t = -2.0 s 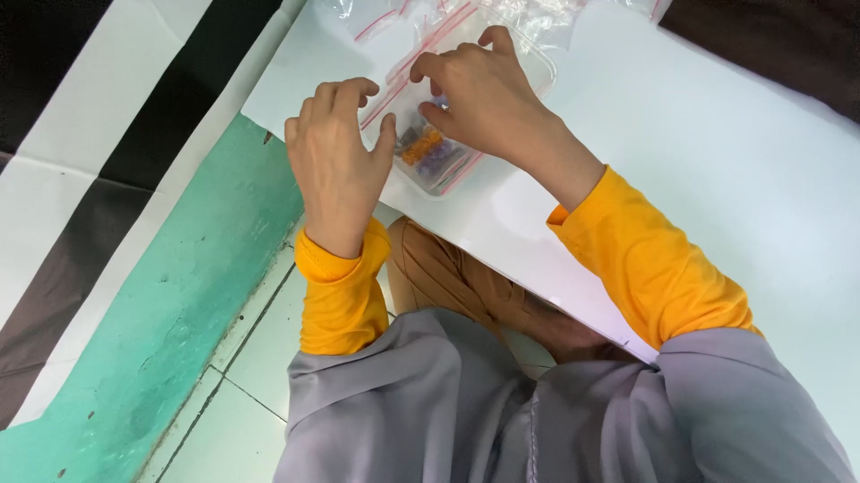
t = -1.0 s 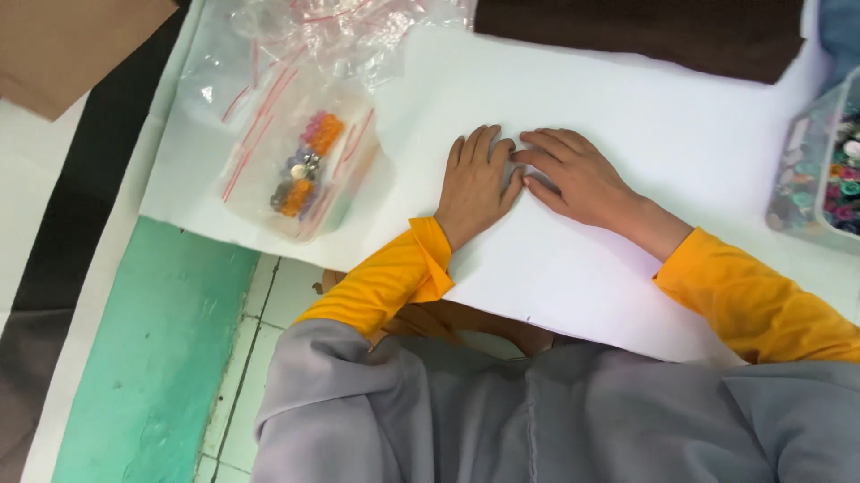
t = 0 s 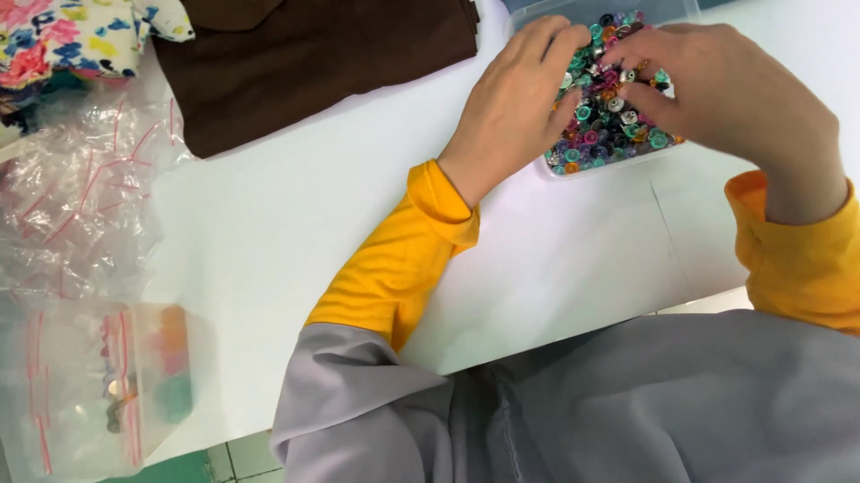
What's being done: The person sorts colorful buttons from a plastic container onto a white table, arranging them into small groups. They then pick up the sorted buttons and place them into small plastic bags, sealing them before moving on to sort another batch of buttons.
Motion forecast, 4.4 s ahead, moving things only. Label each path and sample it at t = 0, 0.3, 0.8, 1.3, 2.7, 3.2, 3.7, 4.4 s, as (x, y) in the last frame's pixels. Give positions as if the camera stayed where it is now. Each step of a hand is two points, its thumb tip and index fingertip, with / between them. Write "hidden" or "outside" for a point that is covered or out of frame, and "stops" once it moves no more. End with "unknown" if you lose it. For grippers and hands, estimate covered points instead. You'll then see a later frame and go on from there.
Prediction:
left hand: (568, 91)/(585, 44) (558, 110)/(583, 93) (547, 113)/(565, 121) (551, 105)/(576, 98) (399, 174)/(387, 168) (398, 167)/(376, 167) (400, 168)/(378, 167) (382, 170)/(378, 162)
right hand: (630, 86)/(615, 61) (646, 87)/(630, 54) (617, 90)/(605, 79) (609, 77)/(610, 59) (427, 159)/(421, 147) (413, 156)/(410, 145) stops

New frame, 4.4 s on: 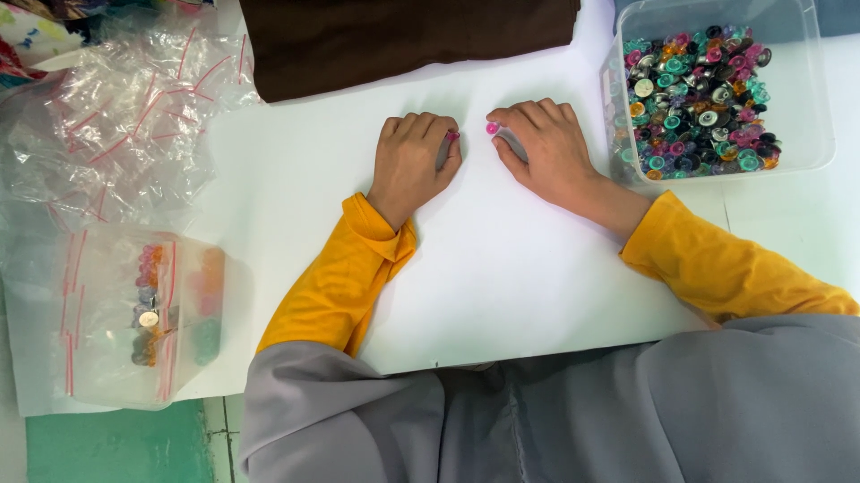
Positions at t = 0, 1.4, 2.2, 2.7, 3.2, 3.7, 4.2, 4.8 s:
pink button: hidden hidden hidden hidden hidden (416, 99) (360, 142) (361, 145)
pink button: hidden hidden hidden hidden (691, 94) (509, 165) (405, 141) (405, 139)
left hand: (455, 142)/(453, 132) (447, 134)/(454, 98) (633, 114)/(643, 143) (624, 123)/(632, 135) (689, 43)/(675, 44) (418, 110)/(427, 102) (363, 148)/(362, 135) (363, 159)/(365, 146)
right hand: (494, 138)/(492, 120) (504, 135)/(504, 107) (689, 145)/(685, 121) (682, 149)/(672, 152) (698, 116)/(698, 95) (515, 178)/(507, 170) (406, 143)/(407, 141) (416, 156)/(421, 126)

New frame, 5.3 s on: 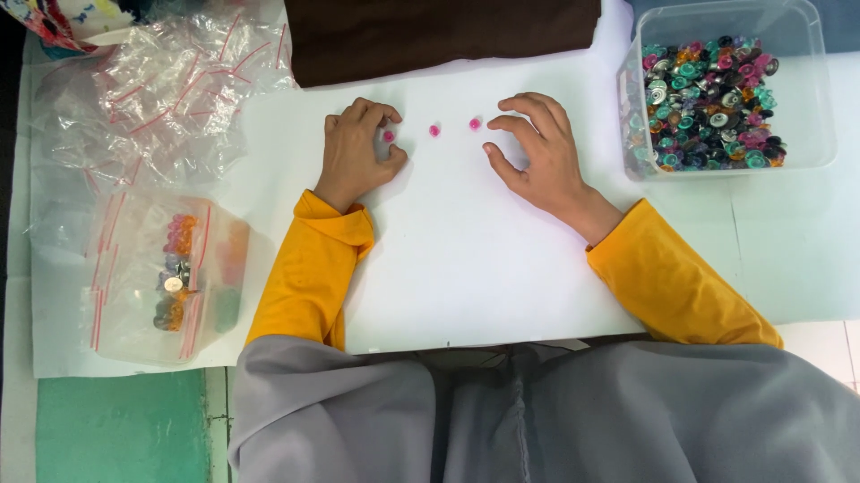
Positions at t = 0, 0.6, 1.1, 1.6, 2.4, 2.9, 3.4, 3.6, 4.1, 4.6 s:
left hand: (393, 149)/(396, 123) (485, 163)/(496, 139) (656, 122)/(710, 85) (659, 86)/(666, 93) (704, 64)/(721, 49) (719, 60)/(758, 39) (694, 74)/(720, 65) (725, 55)/(727, 74) (731, 50)/(724, 67) (650, 54)/(682, 24)
right hand: (488, 139)/(493, 125) (821, 63)/(812, 44) (737, 124)/(725, 65) (724, 121)/(713, 74) (765, 77)/(778, 45) (775, 78)/(785, 42) (806, 79)/(780, 53) (805, 84)/(772, 61) (815, 71)/(803, 42) (799, 108)/(795, 104)

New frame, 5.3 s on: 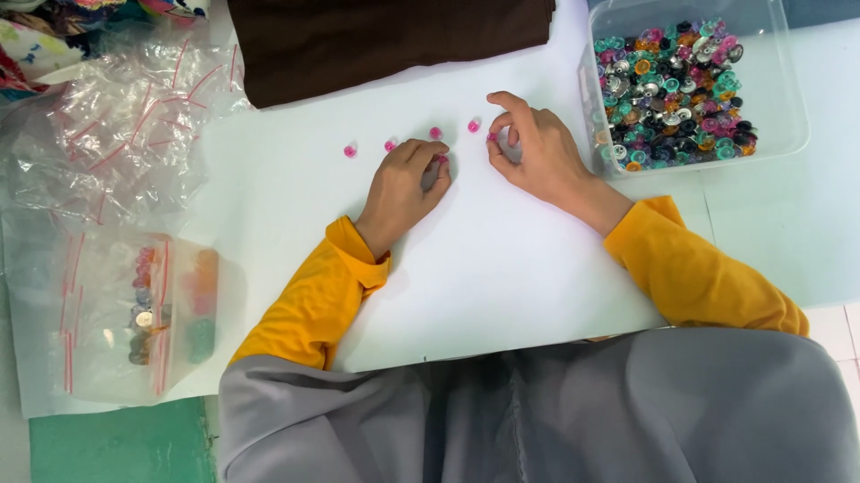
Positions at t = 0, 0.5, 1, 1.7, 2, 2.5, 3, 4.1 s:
left hand: (445, 165)/(446, 151) (438, 149)/(433, 133) (461, 158)/(451, 136) (664, 73)/(705, 33) (649, 69)/(662, 69) (682, 59)/(675, 55) outside/(670, 28) (703, 36)/(726, 2)
right hand: (493, 140)/(491, 101) (488, 140)/(483, 114) (483, 165)/(480, 138) (728, 74)/(725, 26) (684, 97)/(695, 24) (698, 77)/(690, 71) (747, 31)/(729, 12) (701, 64)/(694, 50)

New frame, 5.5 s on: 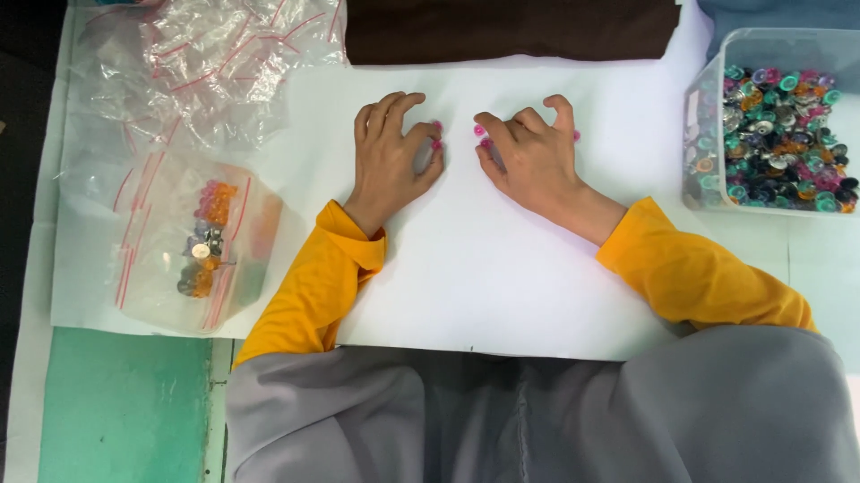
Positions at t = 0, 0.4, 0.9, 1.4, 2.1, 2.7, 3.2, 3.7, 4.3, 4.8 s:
pink button: (435, 144) (435, 142) (445, 136) (446, 139) (450, 141) stops
left hand: (436, 143)/(432, 137) (440, 148)/(439, 110) (450, 144)/(453, 121) (451, 147)/(451, 118) (535, 128)/(540, 101) (765, 167)/(789, 103) (752, 112)/(770, 109) (784, 154)/(798, 131) (767, 160)/(779, 163) (802, 143)/(816, 147)
right hand: (482, 139)/(480, 122) (482, 139)/(481, 128) (488, 130)/(491, 122) (484, 131)/(489, 122) (632, 135)/(654, 111) (813, 172)/(819, 111) (819, 158)/(808, 133) outside/(852, 137) (823, 189)/(825, 152) (828, 178)/(817, 164)

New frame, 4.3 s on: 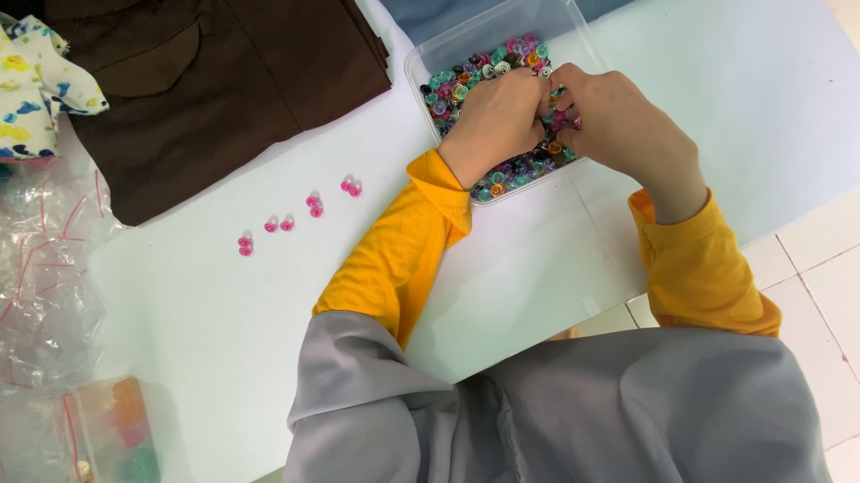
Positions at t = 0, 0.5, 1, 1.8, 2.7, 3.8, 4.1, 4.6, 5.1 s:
pink button: hidden hidden hidden (342, 151) (174, 274) hidden hidden (170, 286) (170, 286)
pink button: hidden hidden hidden (358, 155) (182, 268) hidden hidden (178, 277) (178, 277)
small clear zip bag: hidden hidden hidden hidden hidden (92, 237) (91, 238) (48, 265) (157, 250)
left hand: (526, 121)/(535, 120) (529, 104)/(537, 103) (532, 78)/(527, 78) (364, 136)/(365, 130) (196, 270)/(197, 267) (138, 288)/(111, 271) (127, 285)/(99, 269) (117, 276)/(75, 264) (159, 299)/(125, 278)
right hand: (572, 130)/(556, 98) (570, 119)/(557, 110) (560, 110)/(551, 114) (381, 139)/(385, 128) (206, 254)/(212, 248) (139, 271)/(112, 253) (142, 254)/(123, 239) (30, 249)/(63, 252) (179, 260)/(184, 268)

